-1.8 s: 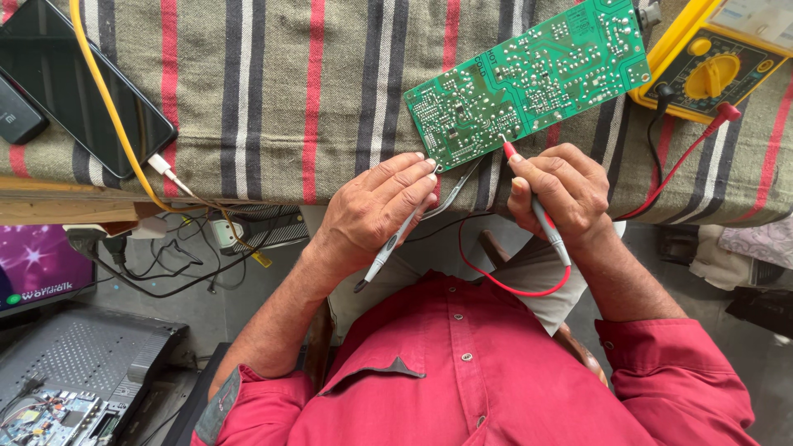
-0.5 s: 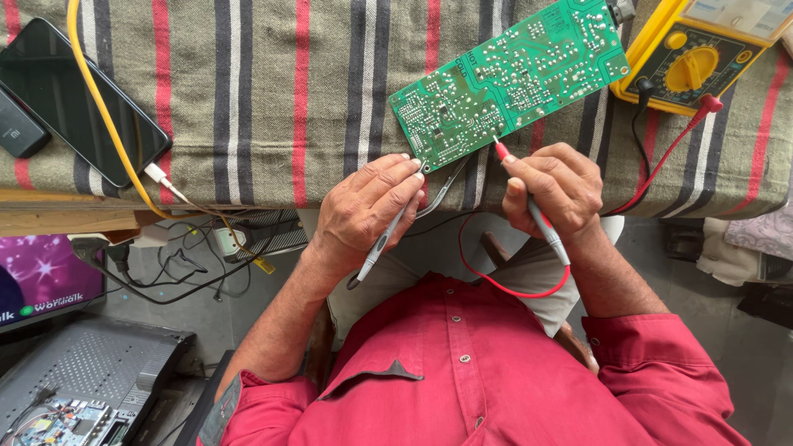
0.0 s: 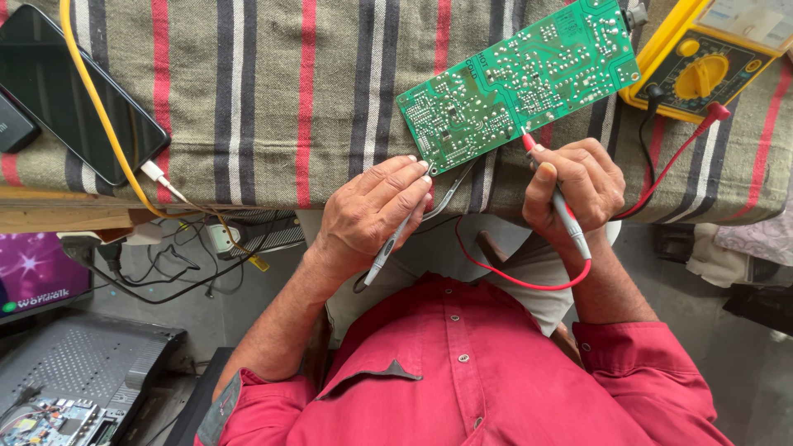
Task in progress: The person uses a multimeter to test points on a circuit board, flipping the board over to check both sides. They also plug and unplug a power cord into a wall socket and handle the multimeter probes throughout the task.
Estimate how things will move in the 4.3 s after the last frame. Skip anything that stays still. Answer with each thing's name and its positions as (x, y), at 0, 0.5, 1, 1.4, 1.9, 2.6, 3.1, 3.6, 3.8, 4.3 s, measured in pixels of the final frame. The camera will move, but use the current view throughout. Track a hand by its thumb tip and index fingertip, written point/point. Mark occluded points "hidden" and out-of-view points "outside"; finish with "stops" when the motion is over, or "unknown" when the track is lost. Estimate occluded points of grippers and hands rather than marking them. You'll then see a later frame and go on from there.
green circuit board: (518, 87) (518, 87) (516, 82) (518, 80) (529, 78) (526, 77) (507, 82) (495, 80) stops
red-tipped multimeter probe: (556, 196) (613, 188) (641, 174) (644, 171) (644, 173) (647, 175) (647, 174) (655, 173) (654, 172) (636, 184)
black-tipped multimeter probe: (396, 233) (374, 224) (390, 167) (390, 160) (393, 160) (392, 160) (374, 162) (369, 152) (369, 151) (315, 148)
left hand: (425, 197)/(428, 178) (408, 173)/(409, 153) (439, 173)/(388, 85) (438, 187)/(388, 87) (446, 190)/(391, 83) (448, 191)/(391, 85) (426, 194)/(379, 84) (413, 188)/(371, 76) (412, 185)/(376, 76) (331, 133)/(340, 70)
right hand: (542, 154)/(539, 150) (607, 169)/(608, 150) (635, 148)/(636, 132) (642, 146)/(638, 131) (644, 149)/(637, 137) (647, 150)/(638, 137) (648, 149)/(637, 138) (654, 154)/(669, 128) (654, 156)/(669, 126) (638, 171)/(634, 127)

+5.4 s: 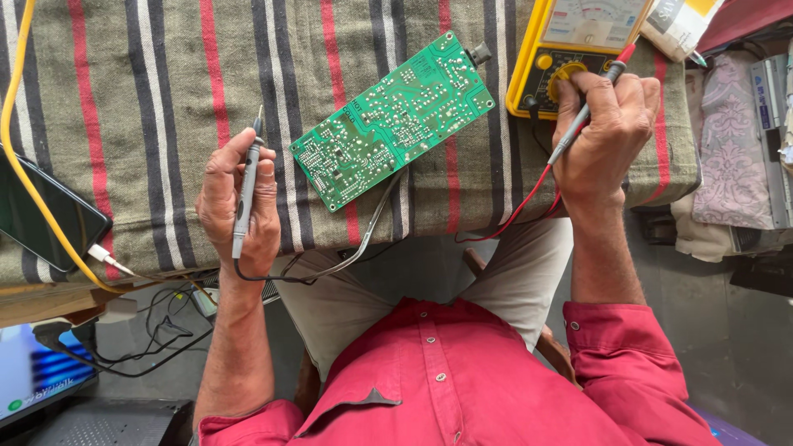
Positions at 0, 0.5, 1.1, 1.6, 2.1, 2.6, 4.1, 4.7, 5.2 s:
green circuit board: (393, 121) (393, 121) (393, 121) (393, 121) (393, 121) (393, 121) (400, 120) (352, 64) (354, 65)
red-tipped multimeter probe: (590, 107) (590, 106) (552, 143) (541, 129) (542, 150) (543, 149) (570, 127) stops
black-tipped multimeter probe: (248, 191) (248, 178) (365, 6) (329, 22) (337, 28) (335, 36) (306, 173) (232, 108) (234, 106)
left hand: (270, 161)/(249, 134) (285, 149)/(276, 123) outside/(358, 5) (356, 42)/(358, 28) (365, 48)/(360, 44) (373, 61)/(369, 56) (357, 219)/(312, 124) (261, 102)/(263, 79) (262, 103)/(260, 77)
right hand: (567, 91)/(577, 83) (575, 83)/(583, 74) (536, 131)/(554, 111) (523, 129)/(543, 107) (529, 143)/(534, 131) (530, 141)/(534, 132) (565, 119)/(559, 111) (560, 125)/(559, 112) (557, 129)/(557, 113)

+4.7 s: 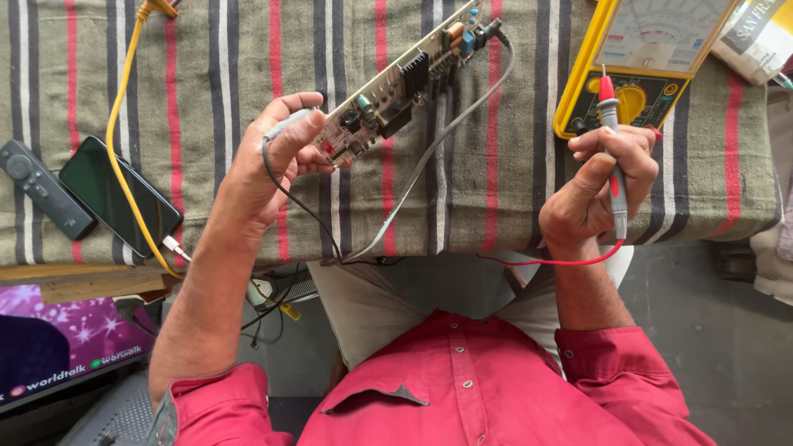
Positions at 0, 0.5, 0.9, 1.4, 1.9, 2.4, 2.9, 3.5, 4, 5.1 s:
green circuit board: (399, 87) (400, 88) (394, 80) (380, 70) (385, 78) (392, 83) stops
red-tipped multimeter probe: (613, 159) (613, 158) (612, 157) (485, 137) (484, 113) (489, 138) (514, 154) (510, 149) (508, 148) (500, 145)
black-tipped multimeter probe: (289, 125) (291, 123) (274, 116) (251, 104) (251, 96) (345, 107) (379, 133) (385, 140) (363, 162) (395, 159)
left hand: (313, 122)/(318, 98) (314, 123)/(315, 96) (295, 104)/(300, 87) (271, 81)/(288, 74) (271, 71)/(277, 61) (353, 85)/(336, 42) (415, 117)/(409, 90) (409, 140)/(406, 108) (394, 159)/(394, 130) (422, 144)/(418, 119)
right hand: (605, 154)/(605, 140) (601, 158)/(602, 142) (598, 155)/(599, 142) (488, 141)/(474, 114) (481, 123)/(463, 100) (472, 135)/(464, 119) (487, 147)/(496, 114) (485, 139)/(500, 123) (485, 134)/(499, 121) (478, 132)/(490, 119)

